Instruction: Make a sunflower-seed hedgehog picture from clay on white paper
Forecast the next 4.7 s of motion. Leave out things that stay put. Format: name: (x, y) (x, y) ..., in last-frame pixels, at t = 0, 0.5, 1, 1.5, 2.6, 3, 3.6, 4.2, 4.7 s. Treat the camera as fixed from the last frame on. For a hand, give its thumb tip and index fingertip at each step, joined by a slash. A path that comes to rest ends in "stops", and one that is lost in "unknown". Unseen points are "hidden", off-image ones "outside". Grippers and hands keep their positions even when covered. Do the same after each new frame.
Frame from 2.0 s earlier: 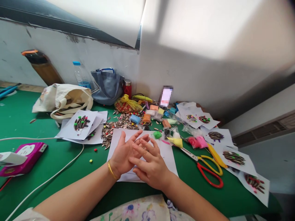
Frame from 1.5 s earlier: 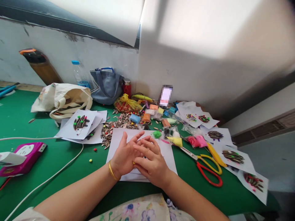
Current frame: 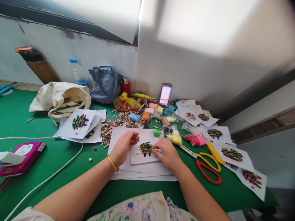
left hand: (133, 131)/(138, 134) (134, 132)/(139, 134) (134, 132)/(139, 135) (134, 132)/(139, 135) (134, 132)/(139, 135) (137, 133)/(140, 136) (146, 153)/(148, 151) (149, 151)/(149, 150) (148, 151)/(149, 151)

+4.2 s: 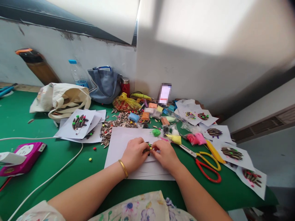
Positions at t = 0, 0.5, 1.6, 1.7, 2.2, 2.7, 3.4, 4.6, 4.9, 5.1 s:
yellow clay packet: (176, 139) (176, 139) (176, 139) (176, 139) (176, 139) (173, 138) (151, 149) (147, 143) (148, 145) (149, 146)
left hand: (148, 151)/(149, 150) (148, 150)/(149, 150) (141, 156)/(140, 146) (141, 156)/(140, 146) (141, 155)/(140, 146) (143, 148)/(139, 143) (146, 149)/(147, 146) (141, 140)/(140, 141) (142, 142)/(142, 143) (142, 143)/(142, 145)
right hand: (152, 150)/(153, 150) (154, 150)/(153, 151) (149, 150)/(149, 150) (148, 150)/(149, 151) (148, 151)/(149, 151) (174, 141)/(172, 131) (151, 152)/(148, 146) (146, 146)/(142, 137) (146, 149)/(143, 140) (146, 150)/(143, 140)

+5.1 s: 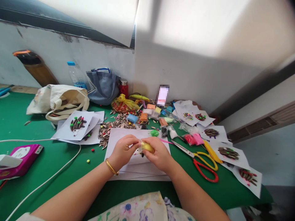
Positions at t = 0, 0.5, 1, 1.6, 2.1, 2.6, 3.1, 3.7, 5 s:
yellow clay packet: (147, 147) (147, 147) (148, 147) (153, 142) (171, 141) (174, 143) stops
small yellow clay ball: hidden hidden hidden hidden (139, 137) (139, 145) hidden hidden (146, 147)
left hand: (140, 144)/(141, 146) (140, 143)/(139, 145) (140, 143)/(139, 146) (138, 137)/(139, 133) (138, 138)/(137, 137) (140, 140)/(142, 147) (117, 129)/(134, 129) (117, 128)/(134, 129) (138, 147)/(140, 149)
right hand: (144, 151)/(141, 141) (145, 150)/(143, 140) (146, 150)/(143, 140) (152, 144)/(149, 135) (170, 139)/(164, 132) (142, 146)/(140, 144) (130, 160)/(126, 153) (128, 165)/(126, 152) (149, 147)/(147, 148)

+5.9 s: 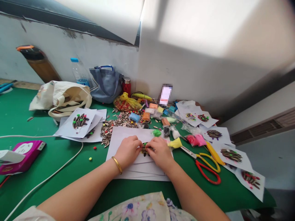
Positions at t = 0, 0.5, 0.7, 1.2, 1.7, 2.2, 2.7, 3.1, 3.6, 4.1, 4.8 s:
hedgehog picture card with yellow clay: (145, 150) (145, 150) (145, 150) (145, 150) (145, 150) (145, 150) (140, 155) (99, 123) (92, 148) (107, 129) (74, 117)
small yellow clay ball: (151, 150) (151, 150) (151, 150) (151, 150) (151, 150) (151, 150) (146, 155) hidden hidden hidden hidden
small yellow clay ball: (145, 147) (145, 148) (145, 148) (145, 148) (145, 148) (145, 148) (140, 152) hidden hidden hidden hidden
left hand: (140, 147)/(141, 149) (138, 145)/(139, 146) (134, 139)/(135, 140) (133, 142)/(134, 141) (133, 142)/(134, 141) (133, 142)/(133, 144) (127, 146)/(127, 148) (86, 129)/(81, 129) (78, 152)/(76, 149) (94, 139)/(91, 138) (63, 126)/(60, 124)
right hand: (147, 148)/(146, 149) (146, 148)/(145, 149) (152, 143)/(149, 144) (161, 139)/(157, 138) (158, 142)/(157, 141) (157, 141)/(157, 140) (158, 140)/(156, 138) (158, 141)/(156, 139) (157, 142)/(155, 141) stops

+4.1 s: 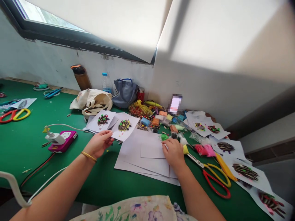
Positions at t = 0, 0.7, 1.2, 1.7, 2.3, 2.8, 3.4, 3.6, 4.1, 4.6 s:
hedgehog picture card with yellow clay: (124, 126) (102, 114) stops
yellow clay packet: (185, 149) (185, 149) (185, 149) (185, 149) (178, 150) (186, 147) (189, 147) stops
small blank white card: (153, 149) (153, 149) (153, 149) (153, 149) (153, 149) (153, 149) (159, 145) (160, 148) stops
left hand: (114, 133)/(112, 133) (93, 121)/(91, 119) (96, 121)/(90, 118) (111, 127)/(107, 120) (162, 168)/(166, 158) (162, 168)/(166, 160) (164, 168)/(168, 158) (156, 165)/(159, 147) (156, 164)/(156, 146) (153, 156)/(156, 155)
right hand: (164, 144)/(162, 144) (164, 144)/(162, 144) (163, 145)/(162, 145) (167, 143)/(164, 141) (184, 153)/(176, 144) (190, 150)/(186, 143) (169, 149)/(163, 144) (164, 155)/(163, 146) (162, 159)/(162, 150) (168, 156)/(166, 152)

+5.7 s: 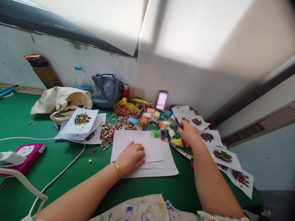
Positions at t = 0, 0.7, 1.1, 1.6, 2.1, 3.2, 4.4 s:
black pen: (178, 125) (147, 146) (162, 139) (159, 148) (152, 154) stops
left hand: (144, 161)/(145, 159) (140, 141)/(144, 144) (139, 152)/(140, 144) (138, 160)/(141, 146) stops
right hand: (179, 129)/(179, 128) (163, 162)/(146, 144) (167, 137)/(164, 138) (152, 146)/(149, 143) (144, 153)/(142, 155) stops

